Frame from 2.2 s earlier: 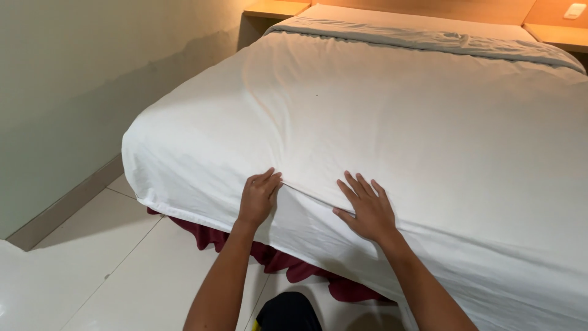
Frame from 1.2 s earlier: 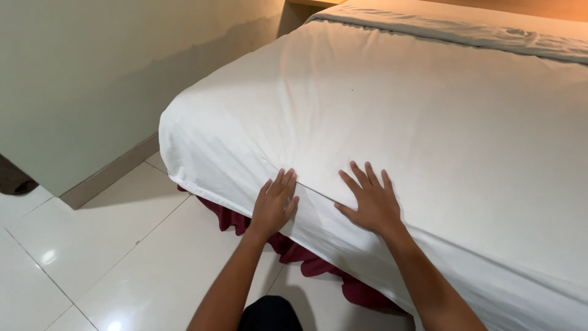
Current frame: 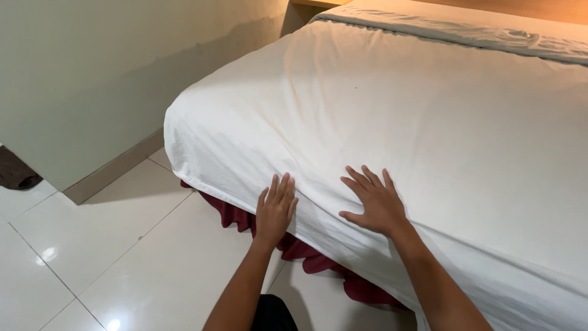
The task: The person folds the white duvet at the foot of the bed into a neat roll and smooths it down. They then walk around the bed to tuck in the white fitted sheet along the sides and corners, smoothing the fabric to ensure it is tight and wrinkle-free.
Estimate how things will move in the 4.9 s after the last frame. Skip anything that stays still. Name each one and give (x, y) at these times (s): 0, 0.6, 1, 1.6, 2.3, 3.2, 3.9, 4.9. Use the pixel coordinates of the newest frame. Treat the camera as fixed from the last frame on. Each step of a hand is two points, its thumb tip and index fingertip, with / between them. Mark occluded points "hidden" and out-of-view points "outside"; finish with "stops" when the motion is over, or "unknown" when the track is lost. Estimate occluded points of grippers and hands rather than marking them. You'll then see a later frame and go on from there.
white duvet: (397, 143) (398, 140) (397, 143) (398, 142) (393, 140) (386, 137) (387, 139) (390, 136)
left hand: (296, 199)/(293, 179) (282, 193)/(290, 183) (307, 187)/(304, 171) (309, 204)/(307, 161) (312, 201)/(309, 162) (303, 209)/(308, 200) (296, 220)/(299, 210) (295, 171)/(282, 150)
right hand: (340, 216)/(343, 180) (339, 217)/(343, 178) (343, 196)/(341, 178) (343, 216)/(344, 175) (316, 188)/(325, 156) (315, 178)/(320, 155) (320, 200)/(320, 155) (320, 195)/(323, 152)

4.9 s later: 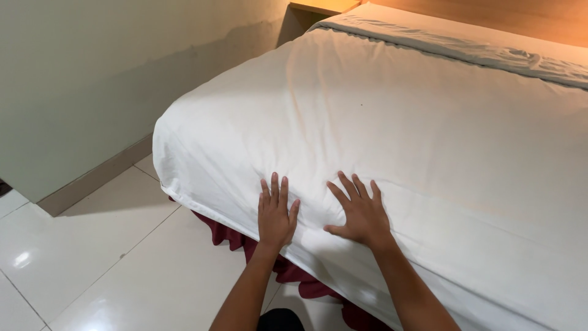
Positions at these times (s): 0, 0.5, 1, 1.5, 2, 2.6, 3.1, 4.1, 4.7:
white duvet: (393, 156) (389, 152) (428, 131) stops
left hand: (298, 201)/(284, 178) (297, 192)/(284, 169) (286, 201)/(280, 173) (218, 169)/(210, 128) outside outside outside outside outside
right hand: (326, 231)/(330, 184) (324, 206)/(333, 174) (324, 205)/(333, 180) (347, 155)/(352, 124) outside outside outside outside outside

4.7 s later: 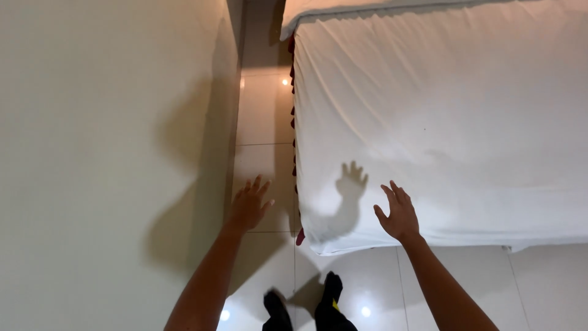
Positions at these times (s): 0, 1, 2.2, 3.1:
white duvet: (446, 124) (446, 124) (363, 163) (436, 126)
left hand: (272, 202)/(268, 180) (281, 224)/(295, 211) (285, 224)/(295, 208) (303, 205)/(309, 184)
right hand: (376, 208)/(383, 186) (308, 234)/(319, 217) (296, 234)/(301, 215) (346, 228)/(363, 208)

